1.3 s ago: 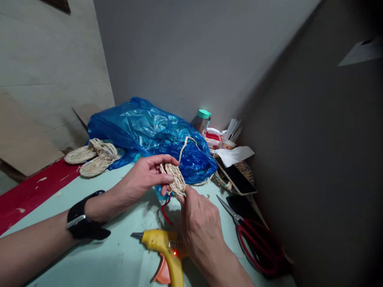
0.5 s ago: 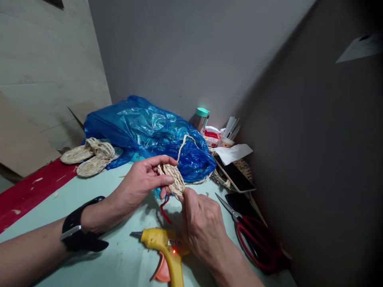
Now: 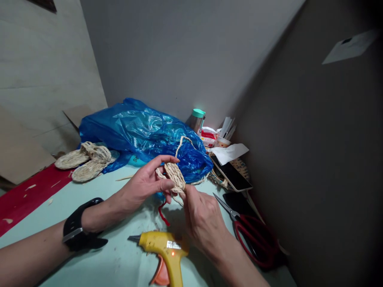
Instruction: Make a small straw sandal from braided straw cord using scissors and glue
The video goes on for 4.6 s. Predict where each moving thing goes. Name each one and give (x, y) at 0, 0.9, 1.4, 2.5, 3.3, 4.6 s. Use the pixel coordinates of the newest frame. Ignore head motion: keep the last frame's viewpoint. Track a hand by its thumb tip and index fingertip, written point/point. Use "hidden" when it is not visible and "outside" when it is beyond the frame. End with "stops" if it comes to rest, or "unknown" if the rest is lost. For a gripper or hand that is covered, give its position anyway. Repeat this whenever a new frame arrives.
coiled braided straw sandal sole: (174, 177) (170, 178) (167, 174) (175, 200) (176, 204) (178, 196)
left hand: (181, 182)/(180, 162) (179, 187)/(180, 170) (178, 182)/(177, 166) (175, 217)/(193, 197) (175, 214)/(193, 179) (180, 210)/(187, 161)
right hand: (189, 198)/(181, 204) (177, 197)/(176, 192) (185, 192)/(177, 196) (179, 200)/(179, 195) (178, 199)/(177, 200) (178, 199)/(176, 198)

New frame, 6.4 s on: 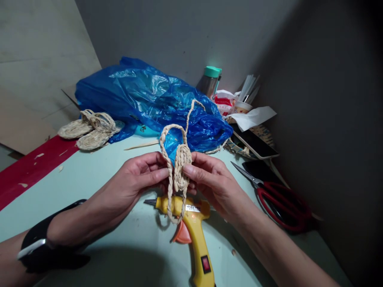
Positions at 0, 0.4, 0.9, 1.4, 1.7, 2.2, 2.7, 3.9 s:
coiled braided straw sandal sole: (181, 167) (180, 168) (176, 171) (175, 169) (175, 167) (175, 172) (175, 177) (175, 166)
left hand: (176, 171)/(184, 160) (179, 174)/(184, 168) (174, 176)/(185, 170) (175, 179)/(187, 168) (173, 179)/(187, 171) (168, 184)/(184, 182) (167, 186)/(183, 181) (170, 170)/(173, 148)
right hand: (182, 167)/(183, 172) (179, 169)/(182, 172) (175, 172)/(175, 174) (171, 173)/(175, 168) (171, 173)/(177, 164) (205, 139)/(204, 134) (182, 147)/(168, 151) (193, 150)/(186, 163)

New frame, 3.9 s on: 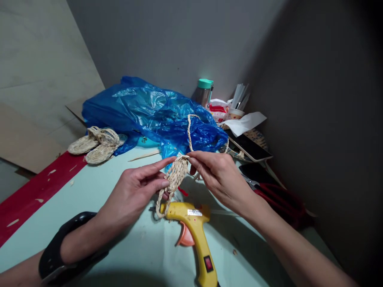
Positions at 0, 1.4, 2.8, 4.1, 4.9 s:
coiled braided straw sandal sole: (176, 175) (175, 170) (178, 170) (175, 174) (168, 185)
left hand: (172, 178)/(174, 158) (172, 177)/(173, 154) (177, 182)/(174, 156) (171, 172)/(173, 158) (173, 176)/(173, 168)
right hand: (191, 160)/(186, 171) (183, 164)/(174, 150) (178, 174)/(179, 149) (173, 179)/(171, 155) (178, 170)/(168, 160)

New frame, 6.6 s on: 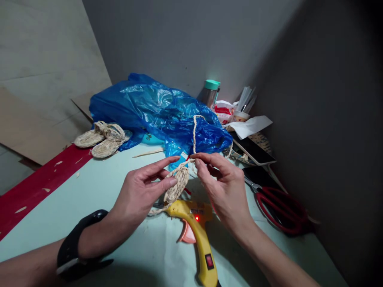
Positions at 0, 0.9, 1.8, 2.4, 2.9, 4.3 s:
coiled braided straw sandal sole: (177, 183) (170, 173) (180, 168) (185, 166) (187, 161) (200, 174)
left hand: (179, 177)/(178, 157) (171, 166)/(170, 154) (177, 157)/(176, 145) (187, 158)/(180, 144) (195, 163)/(183, 143) (213, 183)/(202, 151)
right hand: (198, 162)/(190, 160) (185, 176)/(176, 164) (187, 168)/(186, 152) (194, 167)/(189, 149) (199, 165)/(193, 147) (217, 151)/(201, 146)

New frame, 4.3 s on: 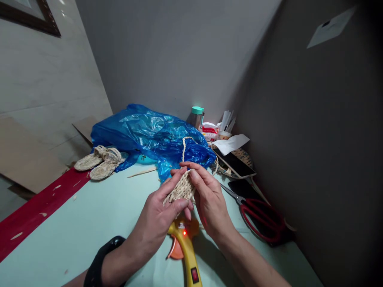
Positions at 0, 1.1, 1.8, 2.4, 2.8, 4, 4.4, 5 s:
coiled braided straw sandal sole: (182, 189) (191, 191) (191, 193) (189, 197) (181, 183) (158, 163) (157, 162) (162, 166)
left hand: (191, 196)/(185, 169) (189, 190)/(193, 174) (193, 194)/(193, 189) (191, 204)/(190, 207) (180, 187)/(177, 203) (161, 167)/(161, 179) (158, 167)/(159, 181) (163, 172)/(164, 177)

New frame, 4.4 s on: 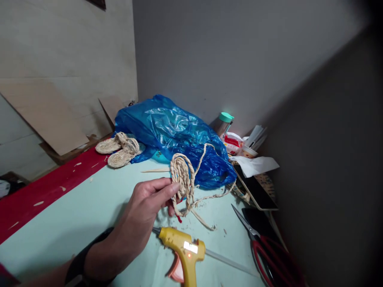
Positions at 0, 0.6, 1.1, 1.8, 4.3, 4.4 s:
coiled braided straw sandal sole: (182, 177) (186, 183) (189, 193) (191, 196) (186, 208) (188, 204)
left hand: (182, 184)/(180, 200) (187, 192)/(187, 197) (196, 200)/(197, 199) (197, 204)/(200, 207) (204, 217)/(199, 216) (205, 213)/(202, 212)

